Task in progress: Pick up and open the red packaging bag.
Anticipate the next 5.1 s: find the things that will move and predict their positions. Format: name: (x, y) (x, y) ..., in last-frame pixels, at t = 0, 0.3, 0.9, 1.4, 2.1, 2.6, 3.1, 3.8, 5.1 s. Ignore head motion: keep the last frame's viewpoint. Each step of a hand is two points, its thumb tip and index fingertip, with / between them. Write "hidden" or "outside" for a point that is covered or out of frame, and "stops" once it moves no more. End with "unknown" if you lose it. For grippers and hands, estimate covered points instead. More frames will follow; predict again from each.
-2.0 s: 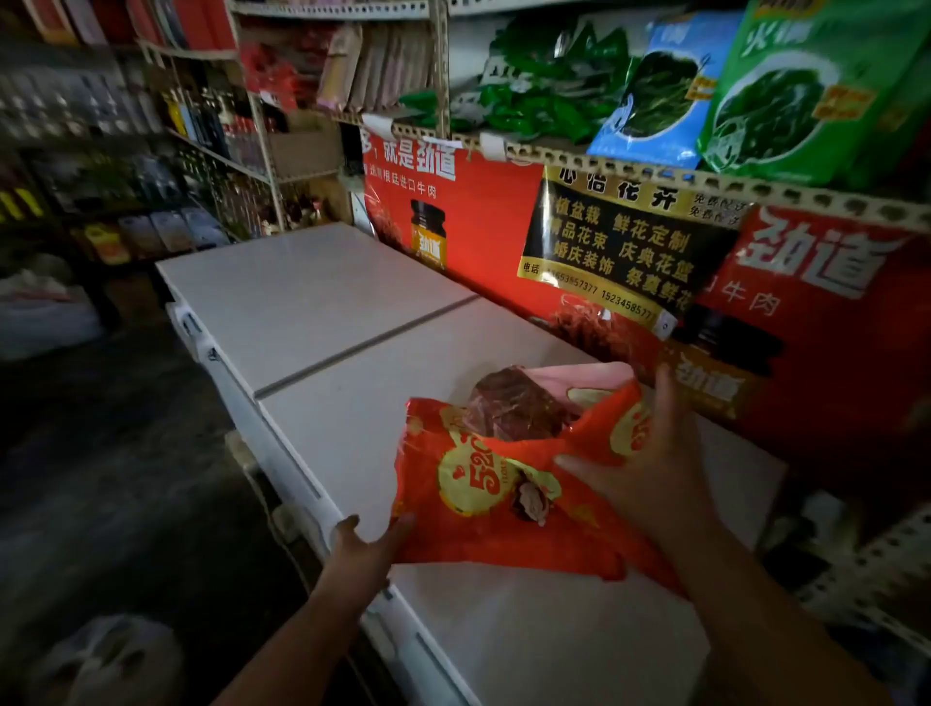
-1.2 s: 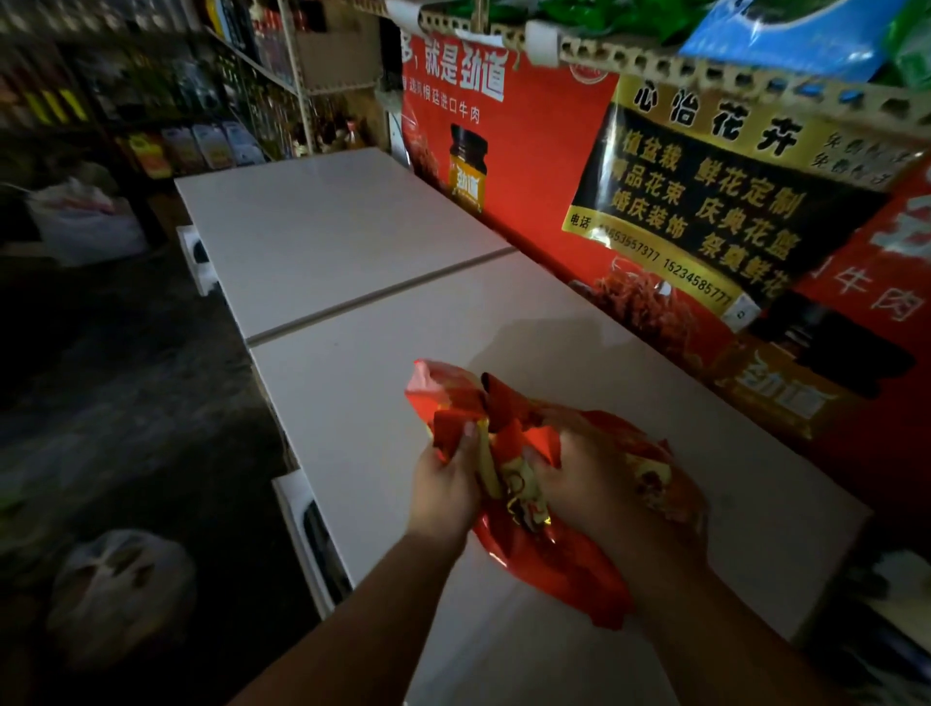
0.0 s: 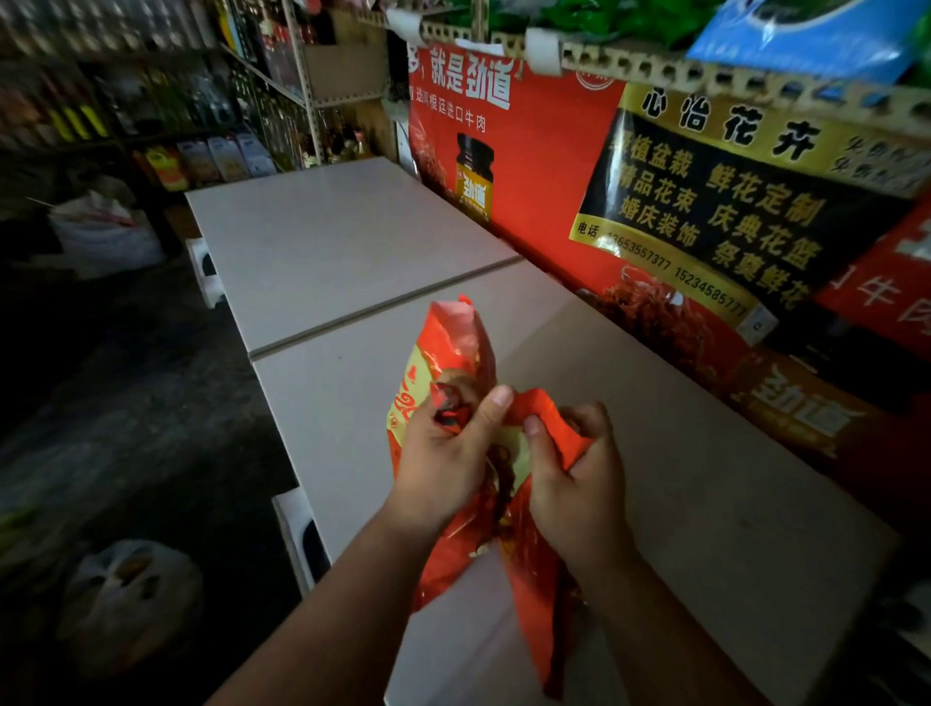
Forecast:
red 520 candy bag: (441, 437) (431, 521) outside outside hidden hidden hidden hidden hidden
red 520 candy bag: (535, 539) (486, 668) hidden hidden hidden hidden hidden hidden hidden
left hand: (505, 389)/(500, 409) (450, 377)/(435, 429) (184, 645)/outside unknown
right hand: (534, 416)/(548, 426) (471, 459)/(527, 417) outside unknown

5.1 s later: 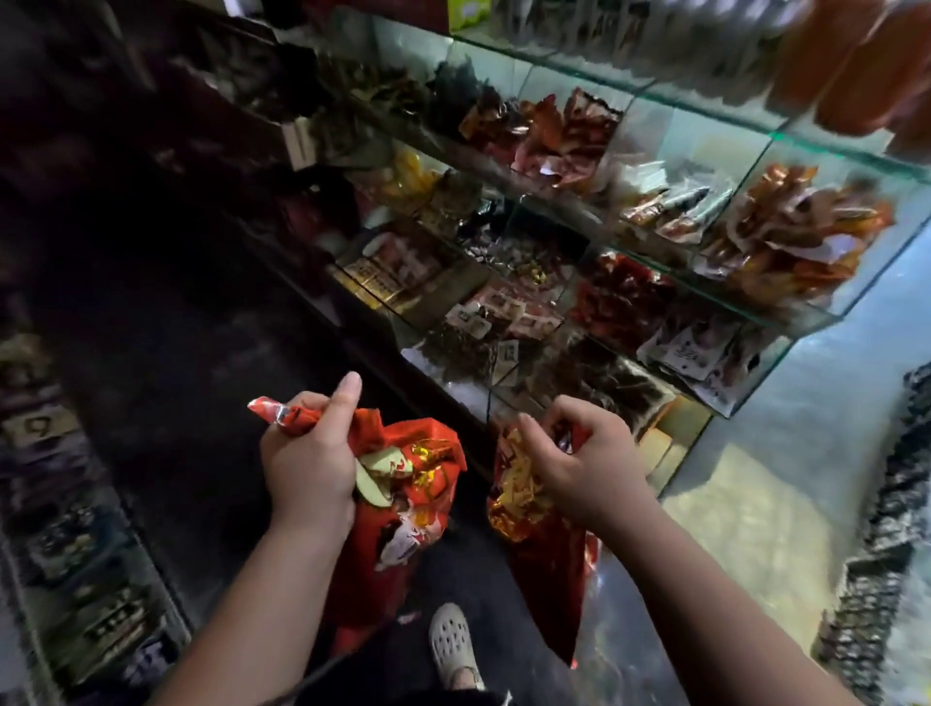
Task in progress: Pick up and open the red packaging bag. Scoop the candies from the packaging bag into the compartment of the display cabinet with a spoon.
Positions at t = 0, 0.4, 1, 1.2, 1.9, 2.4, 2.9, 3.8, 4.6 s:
red 520 candy bag: (393, 509) (364, 333) (392, 202) (393, 178) (385, 185) (437, 222) (440, 299) (436, 288) (418, 263)
red 520 candy bag: (545, 531) (502, 347) (471, 214) (462, 197) (410, 217) (474, 244) (464, 297) (464, 310) (455, 326)
left hand: (352, 373)/(342, 424) (309, 229)/(311, 260) (354, 113)/(354, 149) (366, 101)/(364, 136) (401, 181)/(393, 196) (441, 227)/(434, 225) (448, 293)/(445, 297) (438, 290)/(443, 292) (440, 326)/(452, 317)
right hand: (520, 417)/(548, 450) (486, 266)/(511, 289) (446, 159)/(469, 164) (436, 149)/(457, 158) (417, 193)/(425, 204) (453, 232)/(457, 253) (501, 267)/(490, 284) (438, 311)/(447, 319) (425, 319)/(441, 350)

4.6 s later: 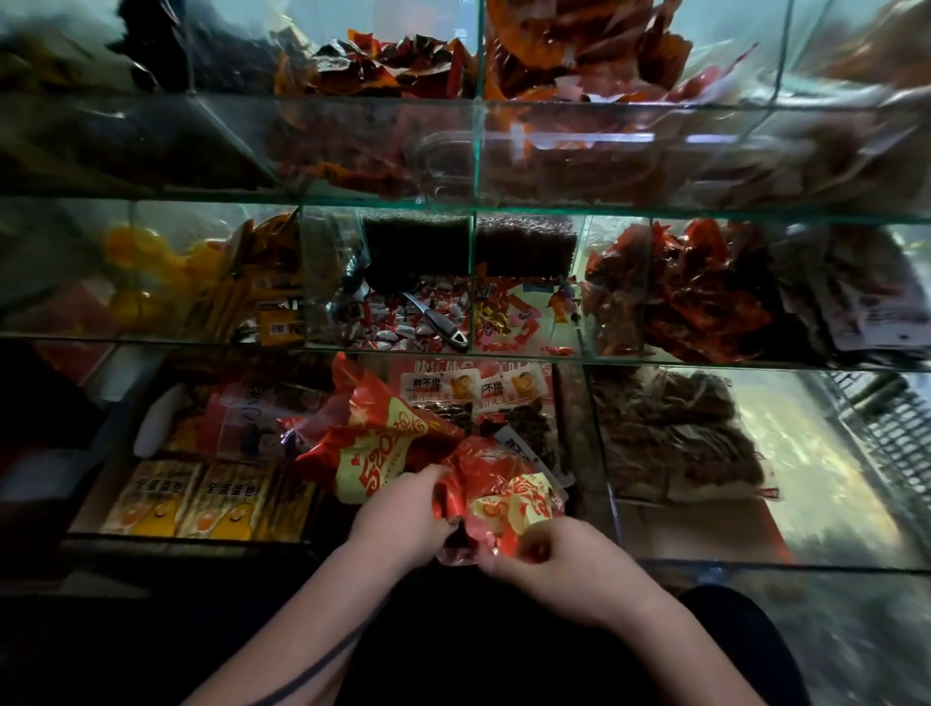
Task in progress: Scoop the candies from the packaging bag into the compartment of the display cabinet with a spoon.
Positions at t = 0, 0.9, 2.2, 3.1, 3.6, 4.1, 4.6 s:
red 520 candy bag: (498, 498) (503, 495) (504, 494) (527, 497) (510, 475) (507, 488) (481, 480)
black-handled spoon: (436, 320) (436, 320) (436, 320) (436, 320) (436, 320) (436, 320) (420, 309)
left hand: (452, 512)/(450, 475) (497, 492)/(464, 435) (441, 476)/(440, 475) (510, 531)/(507, 447) (499, 489)/(496, 429) (455, 446)/(456, 414) (384, 374)/(385, 371)
right hand: (475, 549)/(522, 573) (558, 492)/(560, 461) (551, 503)/(585, 438) (537, 518)/(534, 475) (533, 530)/(529, 509) (475, 374)/(487, 339) (444, 338)/(442, 326)

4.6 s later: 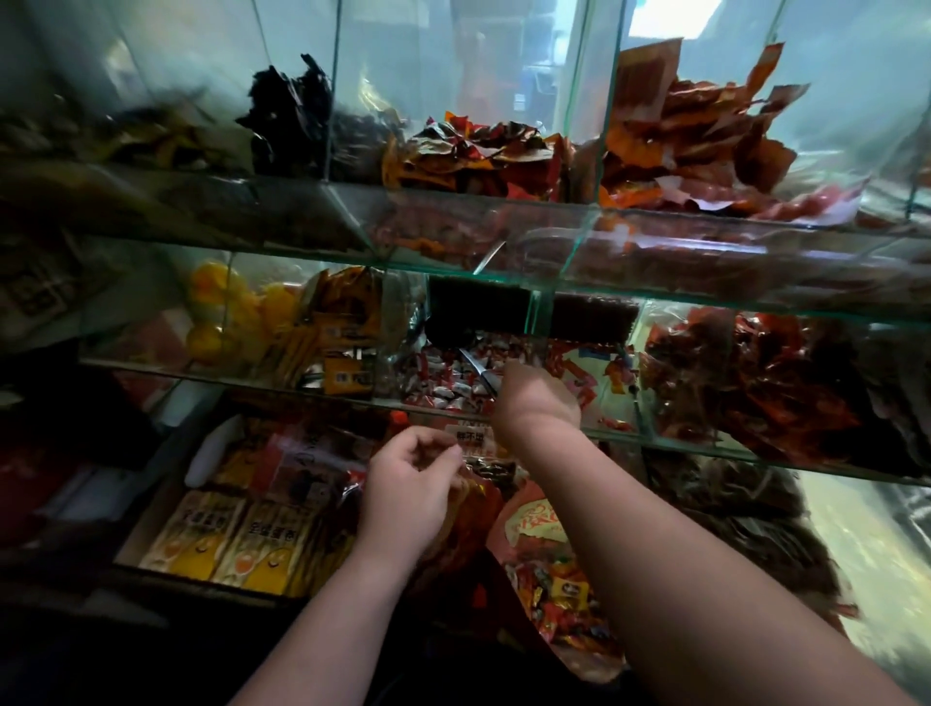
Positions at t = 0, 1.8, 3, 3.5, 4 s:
red 520 candy bag: (451, 509) (429, 509) stops
red 520 candy bag: (550, 575) (596, 573) (634, 598) (684, 615) (684, 615)
black-handled spoon: (483, 371) (716, 618) (672, 595) (732, 596) (809, 599)
scoop of wrapped candies: hidden hidden (557, 595) (590, 566) (600, 521)
left hand: (454, 445)/(456, 443) (526, 528)/(511, 535) (543, 553)/(551, 525) (588, 579)/(539, 511) (599, 523)/(567, 463)
right hand: (510, 408)/(508, 395) (699, 591)/(678, 588) (661, 568)/(669, 571) (733, 562)/(724, 566) (832, 580)/(807, 568)

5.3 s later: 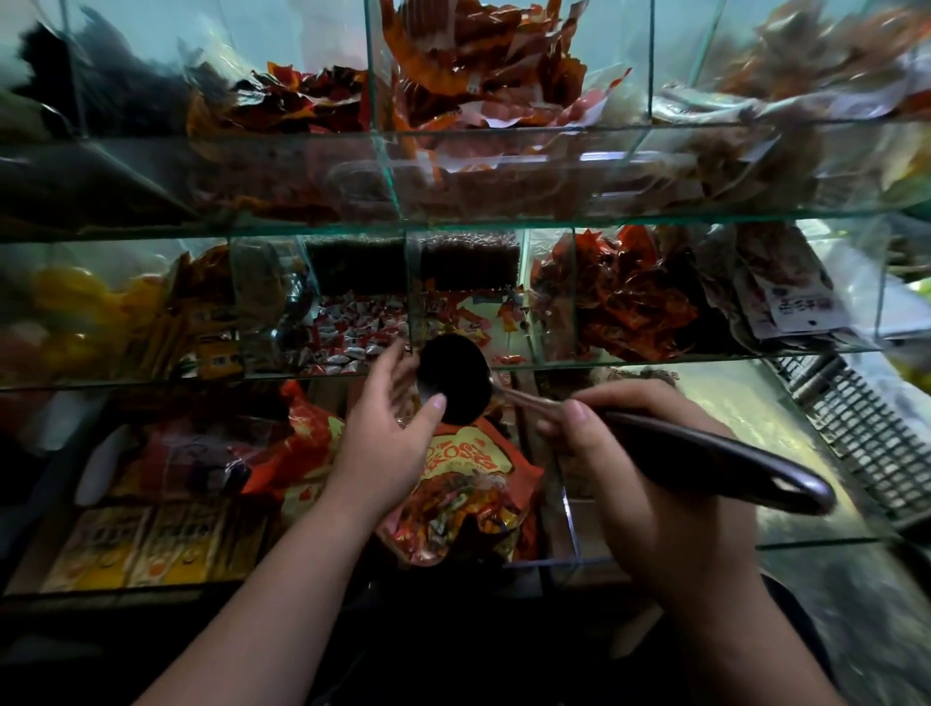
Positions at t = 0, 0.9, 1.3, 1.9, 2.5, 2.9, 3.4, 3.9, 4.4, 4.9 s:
red 520 candy bag: (465, 495) (437, 476) (441, 474) (472, 485) (472, 485) (472, 485) (472, 485) (472, 485) (433, 469) (440, 474)
black-handled spoon: (596, 425) (510, 488) (500, 502) (572, 485) (607, 474) (630, 384) (549, 360) (596, 465) (474, 490) (515, 480)
scoop of wrapped candies: hidden (426, 525) (426, 526) (442, 496) (458, 455) (481, 340) hidden hidden hidden hidden
left hand: (443, 394)/(403, 334) (390, 517)/(395, 463) (394, 520)/(402, 468) (432, 497)/(437, 457) (461, 463)/(444, 418) (484, 347)/(455, 298) (450, 362)/(418, 316) (447, 421)/(418, 364) (388, 507)/(400, 443) (380, 504)/(363, 447)
right hand: (545, 388)/(544, 404) (492, 466)/(489, 477) (485, 479)/(480, 496) (578, 448)/(567, 461) (571, 469)/(582, 468) (632, 363)/(627, 366) (531, 383)/(530, 353) (550, 476)/(550, 504) (453, 490)/(461, 499) (504, 452)/(498, 467)

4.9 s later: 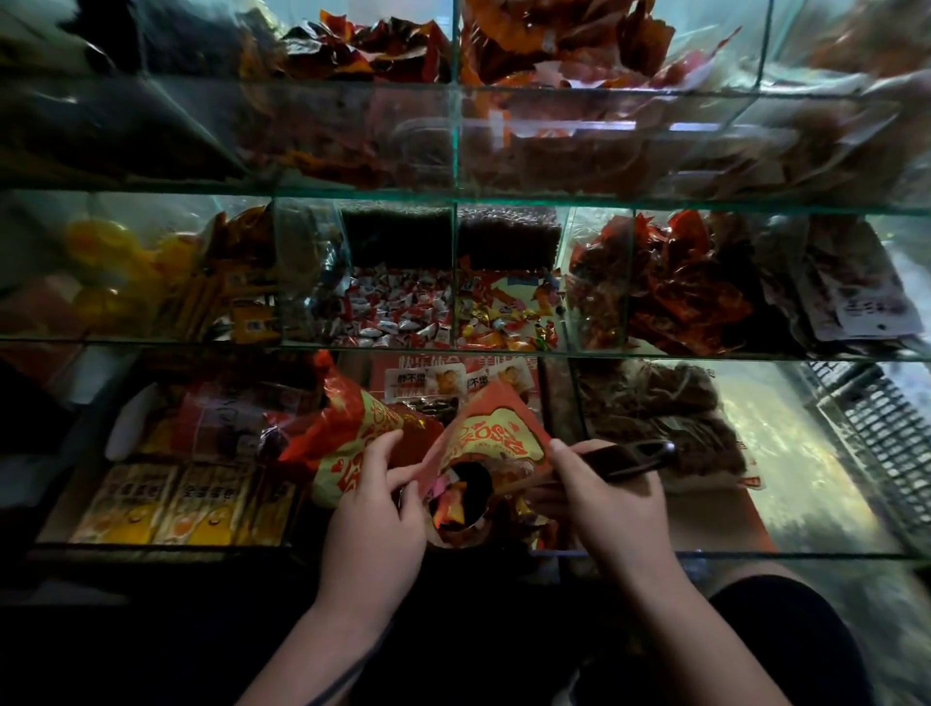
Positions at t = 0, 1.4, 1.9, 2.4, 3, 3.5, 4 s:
red 520 candy bag: (487, 459) (514, 475) (514, 475) (514, 475) (497, 446) (484, 455) (498, 459)
black-handled spoon: (560, 470) (702, 366) (624, 336) (638, 481) (540, 479) (542, 464) (583, 468)
scoop of wrapped candies: (449, 499) (549, 320) hidden hidden hidden hidden hidden
left hand: (416, 483)/(403, 424) (515, 342)/(535, 281) (487, 358)/(462, 304) (442, 432)/(445, 382) (433, 439)/(444, 392) (424, 459)/(431, 417) (432, 446)/(452, 424)
right hand: (550, 440)/(541, 455) (690, 352)/(695, 347) (611, 353)/(607, 326) (595, 481)/(597, 480) (522, 491)/(523, 489) (522, 455)/(527, 474) (584, 433)/(568, 454)

